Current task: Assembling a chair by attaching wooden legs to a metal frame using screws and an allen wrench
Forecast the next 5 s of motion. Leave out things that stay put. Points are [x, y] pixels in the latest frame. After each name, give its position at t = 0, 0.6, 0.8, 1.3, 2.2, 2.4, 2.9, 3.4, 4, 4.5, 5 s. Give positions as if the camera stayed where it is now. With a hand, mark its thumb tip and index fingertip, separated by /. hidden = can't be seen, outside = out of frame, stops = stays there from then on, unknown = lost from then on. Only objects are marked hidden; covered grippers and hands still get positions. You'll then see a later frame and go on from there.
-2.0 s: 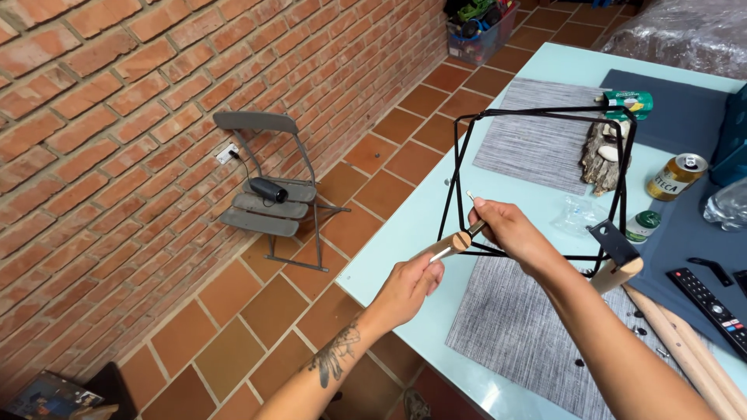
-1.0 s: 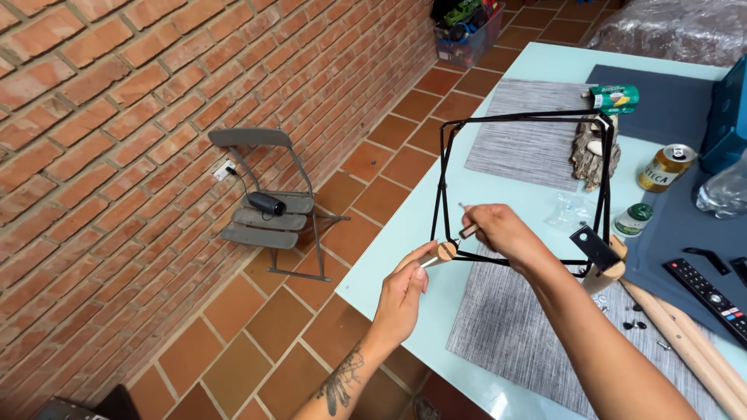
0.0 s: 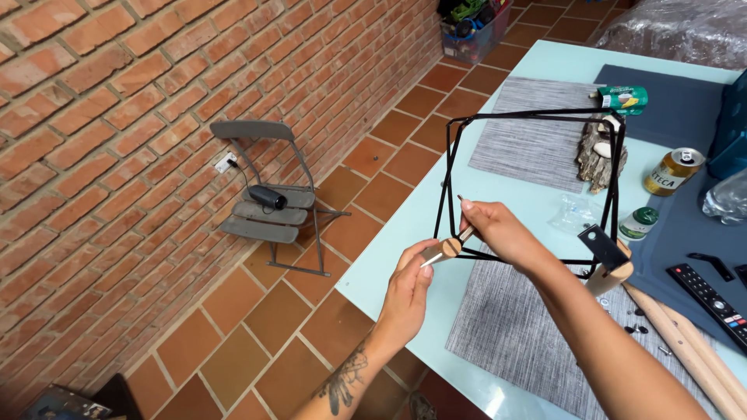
black metal chair frame with wooden legs: [532, 194] [530, 193] [531, 194] [530, 194] [532, 195] [531, 194] [538, 193] [561, 182] [549, 197] stops
metal socket wrench: [466, 232] [465, 232] [466, 234] [472, 230] [468, 234] [468, 233] [472, 232] [483, 219] [485, 234] stops
small allen key: [432, 259] [430, 259] [430, 261] [430, 258] [434, 259] [435, 258] [457, 292] [482, 328] stops
left hand: [427, 263]/[438, 277] [425, 265]/[439, 270] [426, 266]/[440, 269] [424, 264]/[439, 268] [428, 268]/[444, 267] [428, 268]/[443, 266] [439, 252]/[445, 232] [448, 303]/[439, 302] [466, 274]/[477, 208] [477, 268]/[477, 200] [481, 269]/[469, 197]
right hand: [461, 202]/[466, 233] [456, 205]/[464, 235] [455, 210]/[466, 239] [480, 202]/[468, 227] [459, 219]/[481, 241] [462, 212]/[474, 242] [466, 212]/[462, 226] [487, 193]/[479, 210] [479, 217]/[475, 223] [475, 207]/[488, 235] [467, 219]/[505, 242]

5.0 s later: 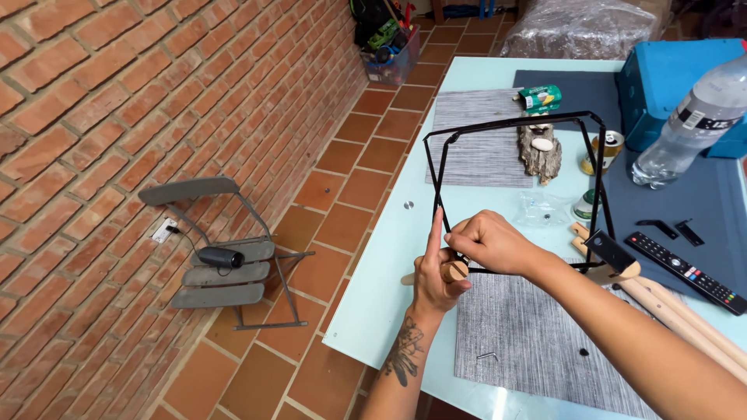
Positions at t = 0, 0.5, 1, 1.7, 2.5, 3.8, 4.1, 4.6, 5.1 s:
metal socket wrench: [460, 253] [472, 258] [473, 257] [472, 254] [474, 259] [459, 259] [454, 256] [467, 264] [464, 257]
left hand: [472, 290]/[438, 217] [473, 293]/[438, 219] [441, 298]/[460, 247] [444, 256]/[461, 261] [444, 259]/[461, 264] [426, 264]/[444, 266] [421, 261]/[441, 264] [431, 256]/[451, 257] [436, 260]/[453, 263]
right hand: [443, 241]/[486, 256] [442, 242]/[478, 262] [484, 237]/[460, 250] [464, 231]/[477, 268] [477, 244]/[471, 263] [490, 269]/[475, 249] [467, 257]/[475, 249] [446, 248]/[493, 260] [453, 236]/[477, 262]

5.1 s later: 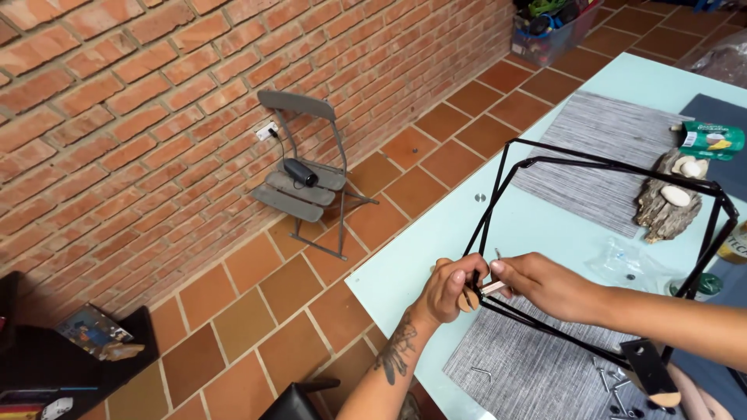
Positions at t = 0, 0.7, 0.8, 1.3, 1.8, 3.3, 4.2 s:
black metal chair frame with wooden legs: [593, 257] [582, 275] [581, 279] [584, 264] [603, 254] [607, 253] [615, 258]
metal socket wrench: [493, 287] [492, 307] [492, 311] [494, 279] [509, 279] [511, 288] [511, 290]
left hand: [462, 277]/[481, 286] [455, 291]/[480, 301] [454, 300]/[479, 307] [460, 282]/[494, 259] [470, 274]/[491, 285] [465, 266]/[499, 236] [469, 274]/[506, 242]
right hand: [492, 263]/[504, 298] [484, 273]/[513, 311] [485, 276]/[512, 318] [502, 280]/[475, 270] [524, 273]/[520, 279] [534, 302]/[492, 286] [503, 276]/[547, 297]

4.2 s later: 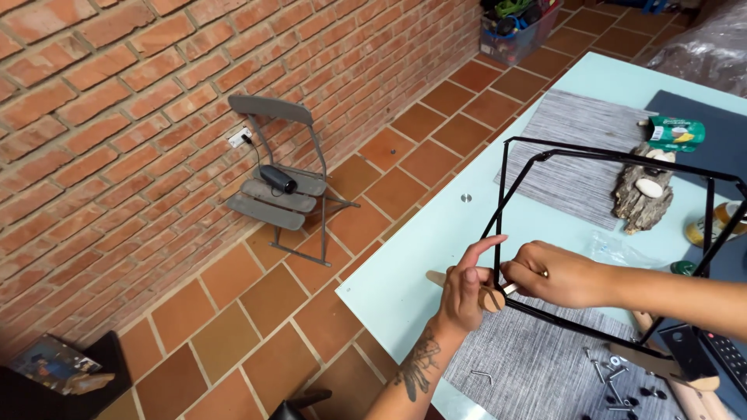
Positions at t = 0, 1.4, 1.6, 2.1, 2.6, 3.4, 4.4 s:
black metal chair frame with wooden legs: [613, 247] [604, 250] [605, 252] [603, 263] [619, 255] [620, 253] [612, 270]
metal socket wrench: [511, 287] [502, 293] [504, 295] [512, 307] [520, 304] [511, 307] [517, 319]
left hand: [469, 274]/[502, 238] [459, 276]/[494, 241] [459, 280]/[497, 242] [468, 292]/[501, 253] [476, 288]/[507, 248] [475, 288]/[509, 248] [473, 310]/[506, 264]
right hand: [502, 273]/[548, 291] [495, 277]/[536, 292] [493, 278]/[533, 296] [504, 298]/[530, 305] [508, 296]/[536, 307] [506, 295]/[532, 306] [522, 313]/[541, 317]

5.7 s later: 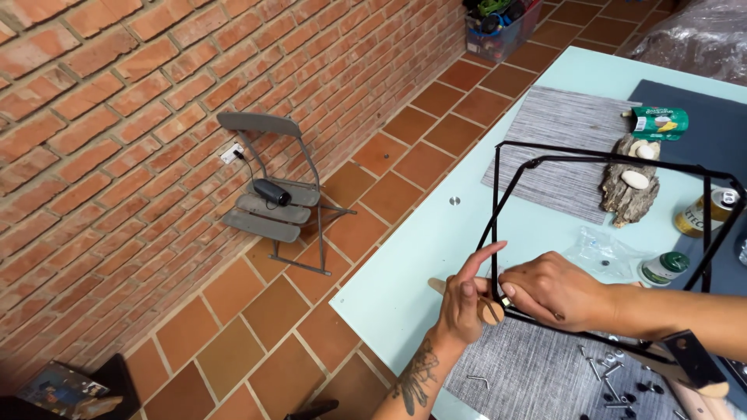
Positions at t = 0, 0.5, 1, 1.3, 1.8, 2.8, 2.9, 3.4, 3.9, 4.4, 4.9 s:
black metal chair frame with wooden legs: [605, 251] [602, 258] [597, 264] [605, 256] [615, 254] [600, 263] [601, 263] [604, 257] [607, 210] [577, 207] [575, 214]
metal socket wrench: [505, 301] [507, 308] [503, 312] [527, 299] [512, 300] [507, 310] [508, 311] [510, 295] [513, 301] [516, 305] [483, 274]
left hand: [468, 287]/[503, 245] [464, 296]/[500, 253] [465, 304]/[497, 258] [466, 296]/[499, 252] [475, 289]/[506, 245] [468, 303]/[498, 252] [469, 302]/[498, 250] [465, 292]/[498, 245] [526, 267]/[520, 237] [520, 203]/[497, 173] [436, 195]/[442, 179]
right hand: [504, 287]/[523, 302] [499, 292]/[521, 310] [508, 310]/[517, 309] [519, 292]/[543, 305] [512, 290]/[525, 296] [499, 304]/[531, 310] [501, 302]/[532, 309] [509, 274]/[524, 299] outside/[737, 351] [517, 295]/[505, 309] [488, 267]/[484, 278]

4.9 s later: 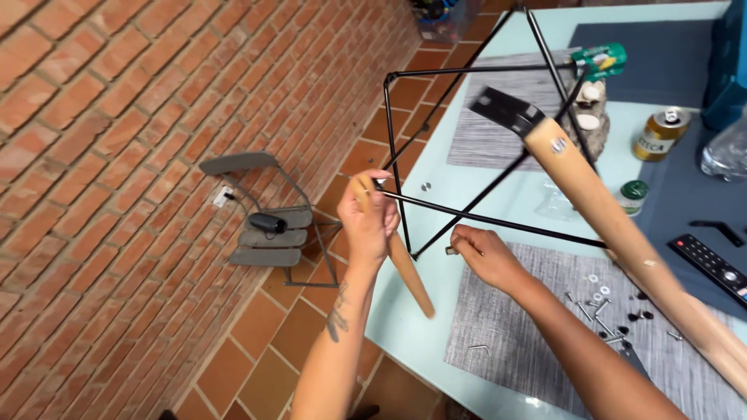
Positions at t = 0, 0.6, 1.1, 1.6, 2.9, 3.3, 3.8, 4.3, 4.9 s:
black metal chair frame with wooden legs: [502, 175] [504, 221] [506, 248] [521, 243] [506, 224] [506, 220] stops
metal socket wrench: [452, 250] [427, 308] [443, 334] [472, 331] hidden hidden hidden hidden hidden
small allen key: [479, 348] [479, 348] [479, 348] [479, 348] [479, 348] [479, 348] [466, 345] [446, 340] [478, 345]
left hand: [377, 189]/[385, 174] [342, 224]/[367, 210] [357, 239]/[384, 228] [390, 223]/[415, 219] [459, 284]/[447, 252] [487, 357]/[486, 339] [483, 340]/[480, 341] [442, 334]/[449, 332] [491, 354]/[481, 345]
right hand: [454, 242]/[454, 254] [429, 293]/[431, 304] [437, 315]/[439, 330] [474, 316]/[464, 324] [467, 302]/[468, 313] [468, 295]/[479, 321] [470, 290]/[480, 313] [468, 290]/[485, 303] [473, 287]/[488, 298]

